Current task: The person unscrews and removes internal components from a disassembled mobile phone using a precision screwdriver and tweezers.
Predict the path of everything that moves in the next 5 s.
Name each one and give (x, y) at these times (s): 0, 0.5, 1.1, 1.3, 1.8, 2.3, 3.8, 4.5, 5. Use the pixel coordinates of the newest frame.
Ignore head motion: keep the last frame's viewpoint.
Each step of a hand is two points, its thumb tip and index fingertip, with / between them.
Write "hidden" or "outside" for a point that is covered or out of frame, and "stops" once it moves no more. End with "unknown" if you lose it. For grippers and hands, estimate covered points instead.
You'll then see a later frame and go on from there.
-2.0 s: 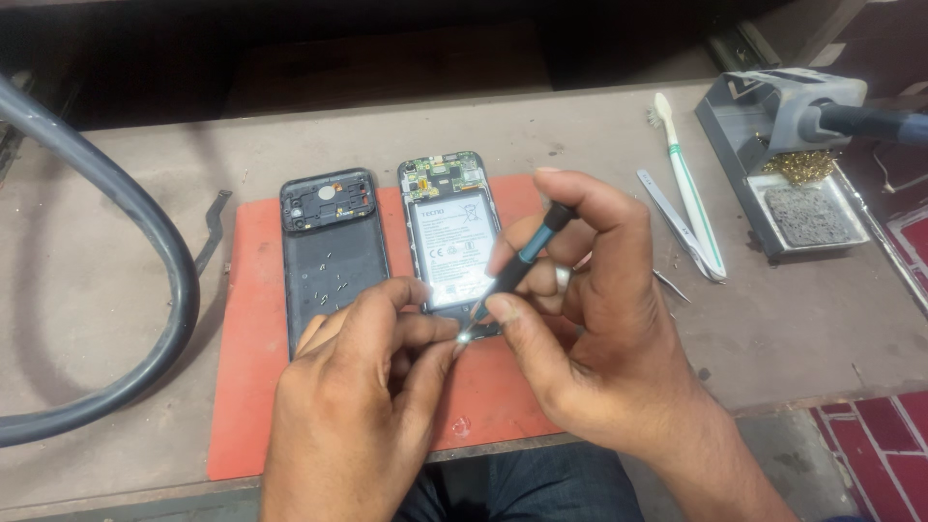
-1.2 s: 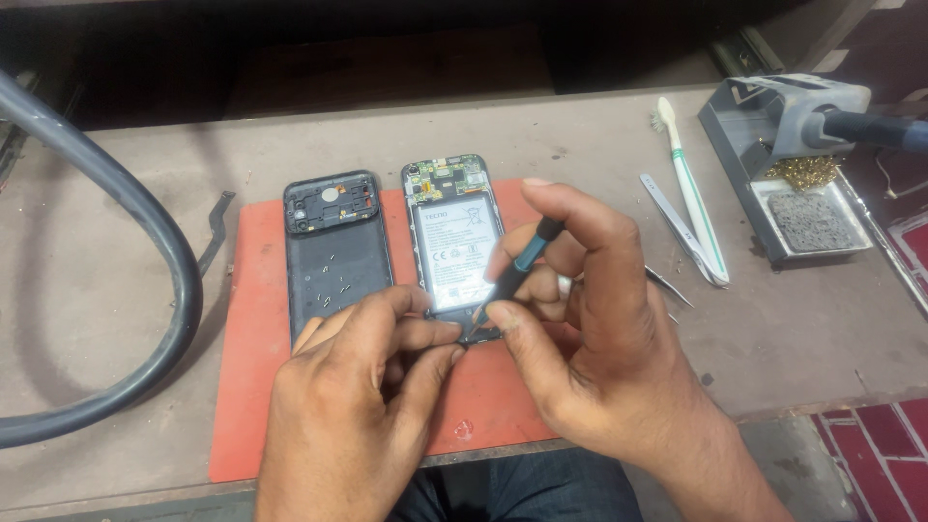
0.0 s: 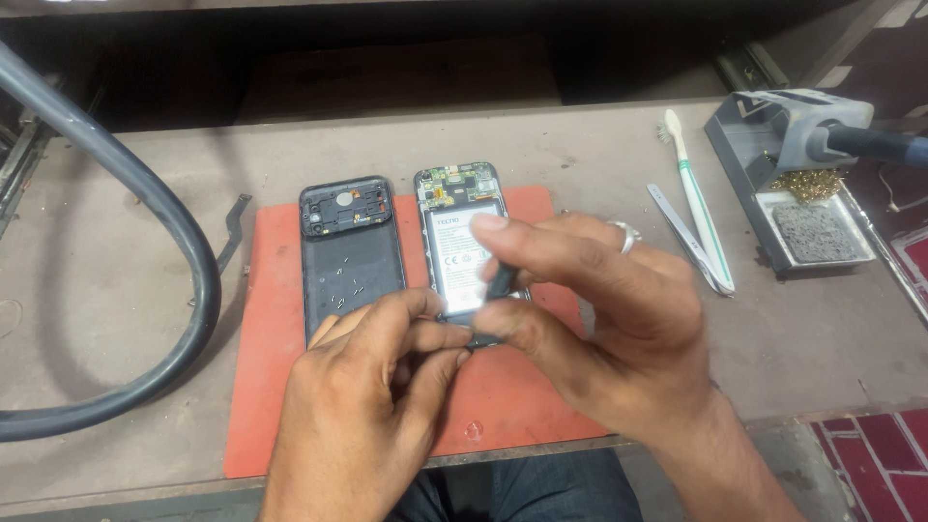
black and blue precision screwdriver: (499, 287) (501, 298) (500, 298) (504, 295) (495, 301) (502, 294) (524, 295) (523, 294) (515, 301)
right hand: (483, 323)/(487, 229) (507, 295)/(506, 233) (505, 292)/(509, 236) (491, 286)/(510, 226) (508, 300)/(504, 245) (495, 291)/(506, 229) (543, 294)/(557, 229) (541, 293)/(552, 231) (541, 295)/(552, 237)

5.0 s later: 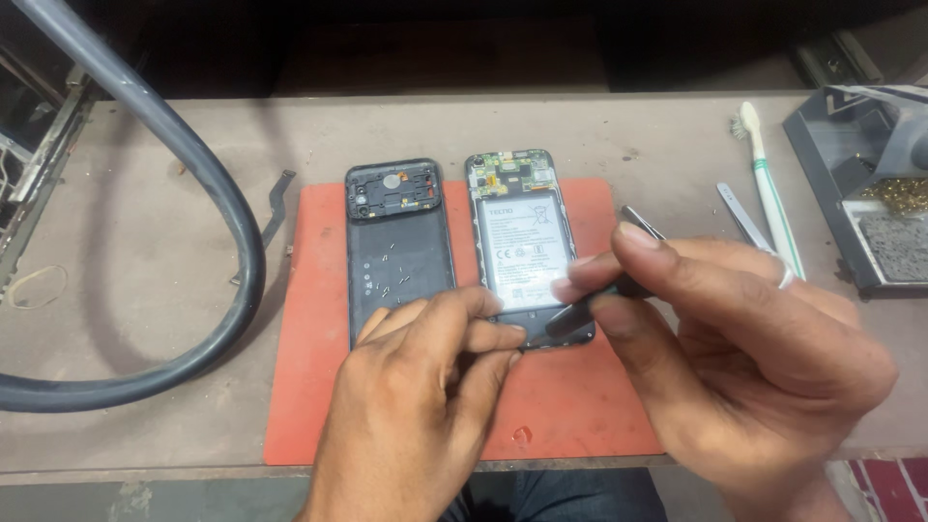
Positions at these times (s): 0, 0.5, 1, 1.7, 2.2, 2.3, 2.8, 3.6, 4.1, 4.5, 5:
black and blue precision screwdriver: (583, 309) (587, 310) (588, 310) (593, 305) (573, 299) (568, 289) (655, 234) (666, 228) (667, 229) (645, 235) (604, 258)
left hand: (500, 349)/(484, 310) (502, 349)/(485, 311) (502, 347)/(486, 310) (504, 350)/(487, 310) (508, 353)/(491, 308) (513, 358)/(502, 297) (389, 243)/(381, 240) (381, 207)/(362, 213) (489, 301)/(482, 281) (496, 320)/(463, 285) (492, 339)/(453, 310)
right hand: (610, 303)/(633, 242) (599, 300)/(626, 241) (586, 314)/(610, 255) (586, 310)/(610, 236) (547, 322)/(592, 219) (544, 319)/(590, 188) (618, 265)/(745, 135) (631, 250)/(771, 123) (628, 254)/(767, 127) (613, 265)/(740, 134) (566, 295)/(675, 157)

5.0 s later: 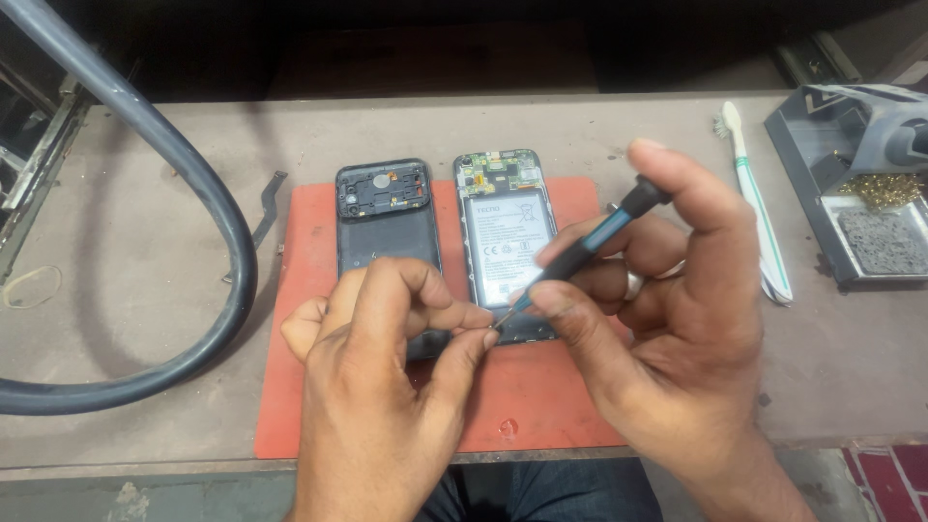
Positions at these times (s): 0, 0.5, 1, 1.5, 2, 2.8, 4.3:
black and blue precision screwdriver: (580, 252) (550, 265) (550, 265) (549, 264) (534, 271) (514, 297) (516, 291)
tiny silver screw: (493, 328) (487, 327) (488, 327) hidden hidden (456, 350) hidden
left hand: (476, 334)/(436, 306) (474, 336)/(432, 300) (473, 337)/(433, 303) (467, 334)/(436, 298) (455, 333)/(434, 310) (425, 361)/(445, 325) (441, 369)/(457, 340)
right hand: (545, 289)/(644, 153) (518, 300)/(594, 176) (517, 298)/(585, 174) (520, 295)/(593, 173) (509, 302)/(576, 177) (491, 327)/(532, 222) (496, 322)/(539, 219)

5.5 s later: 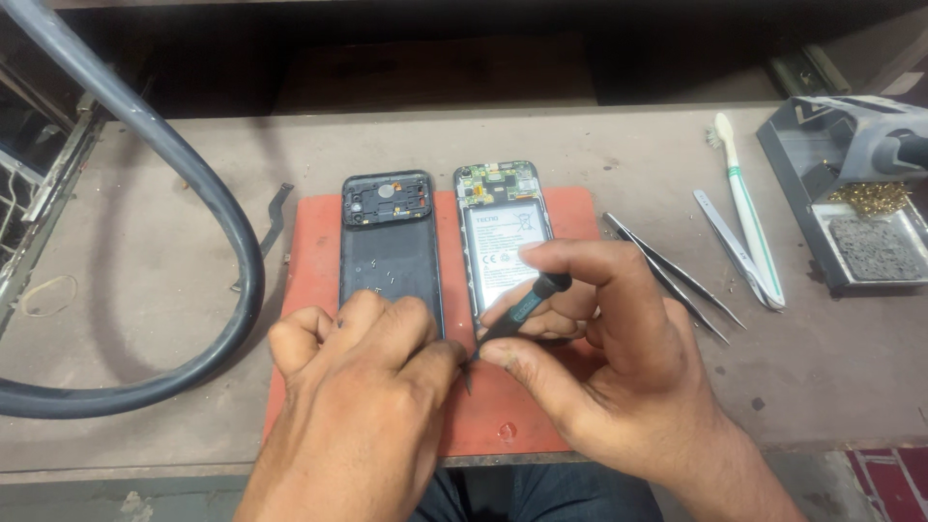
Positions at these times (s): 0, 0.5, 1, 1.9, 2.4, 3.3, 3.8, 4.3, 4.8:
black and blue precision screwdriver: (518, 313) (530, 302) (514, 268) (447, 226) (452, 240) (454, 245) (470, 251) (500, 257) (565, 257)
black pointed tweezers: (668, 271) (668, 271) (668, 271) (612, 276) (535, 321) (594, 278) (628, 278) (684, 201) (635, 227)
tiny silver screw: hidden hidden hidden hidden (466, 362) (506, 310) (527, 319) hidden hidden
left hand: (435, 394)/(456, 367) (451, 358)/(470, 331) (490, 314)/(481, 295) (434, 268)/(431, 235) (441, 285)/(434, 253) (439, 292)/(436, 257) (455, 299)/(451, 269) (475, 301)/(480, 268) (527, 291)/(534, 267)
right hand: (496, 349)/(536, 255) (513, 326)/(559, 234) (603, 263)/(621, 189) (578, 319)/(566, 284) (518, 348)/(501, 322) (567, 308)/(556, 281) (598, 307)/(594, 278) (671, 239)/(669, 180) (623, 259)/(631, 190)

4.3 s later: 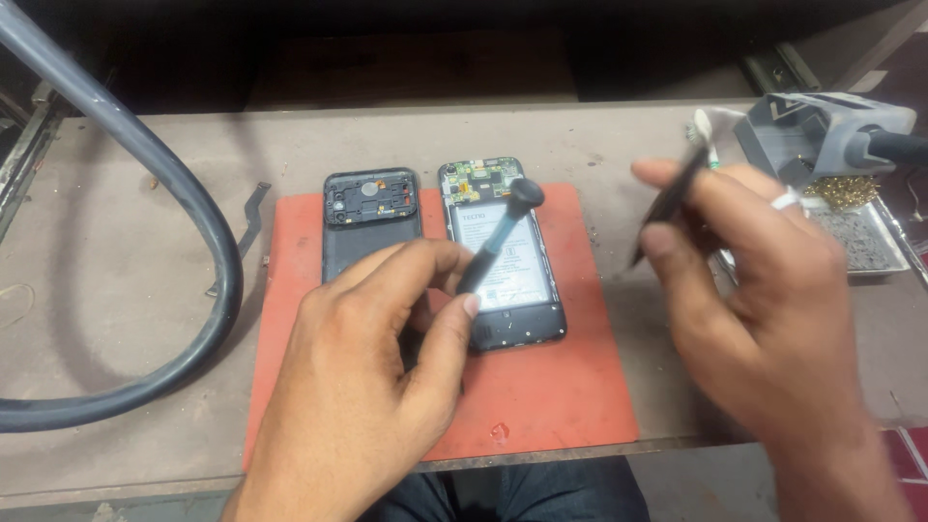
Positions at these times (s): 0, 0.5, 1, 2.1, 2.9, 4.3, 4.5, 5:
black and blue precision screwdriver: (484, 258) (550, 256) (619, 255) (638, 256) (650, 253) (597, 255) (586, 258) (577, 266)
black pointed tweezers: (670, 200) (604, 223) stops
tiny silver screw: hidden hidden hidden (514, 304) (540, 300) (517, 309) hidden hidden
left hand: (460, 304)/(465, 269) (513, 293)/(519, 268) (494, 306)/(508, 286) (498, 309)/(483, 303) (521, 307)/(501, 269) (477, 300)/(473, 259) (472, 305)/(475, 259) (462, 319)/(464, 267)
right hand: (655, 237)/(653, 179) (608, 258)/(615, 188) (607, 270)/(609, 244) (627, 268)/(682, 196) (622, 276)/(714, 169) (560, 288)/(651, 146) (555, 295)/(633, 154) (542, 302)/(615, 170)

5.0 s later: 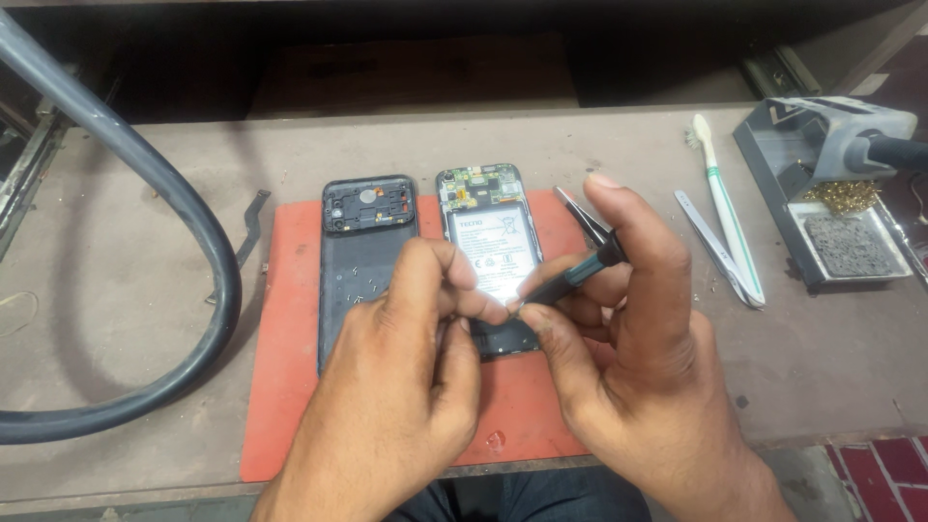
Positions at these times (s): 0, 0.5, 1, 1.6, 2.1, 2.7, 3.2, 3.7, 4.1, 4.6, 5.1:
black and blue precision screwdriver: (570, 277) (574, 274) (579, 277) (566, 278) (571, 276) (572, 279) (567, 282) (569, 276) (566, 276) (546, 287) (526, 284)
left hand: (457, 330)/(458, 278) (456, 328)/(455, 276) (459, 336)/(461, 286) (447, 334)/(451, 278) (450, 331)/(455, 277) (452, 333)/(457, 277) (450, 335)/(455, 278) (446, 332)/(448, 277) (443, 331)/(444, 276) (447, 335)/(448, 272) (436, 334)/(441, 274)
right hand: (536, 313)/(606, 183) (547, 310)/(619, 173) (544, 311)/(619, 179) (535, 314)/(600, 180) (553, 311)/(613, 174) (543, 314)/(602, 188) (540, 315)/(589, 199) (540, 310)/(596, 188) (539, 309)/(597, 185) (525, 326)/(565, 194) (519, 323)/(529, 189)

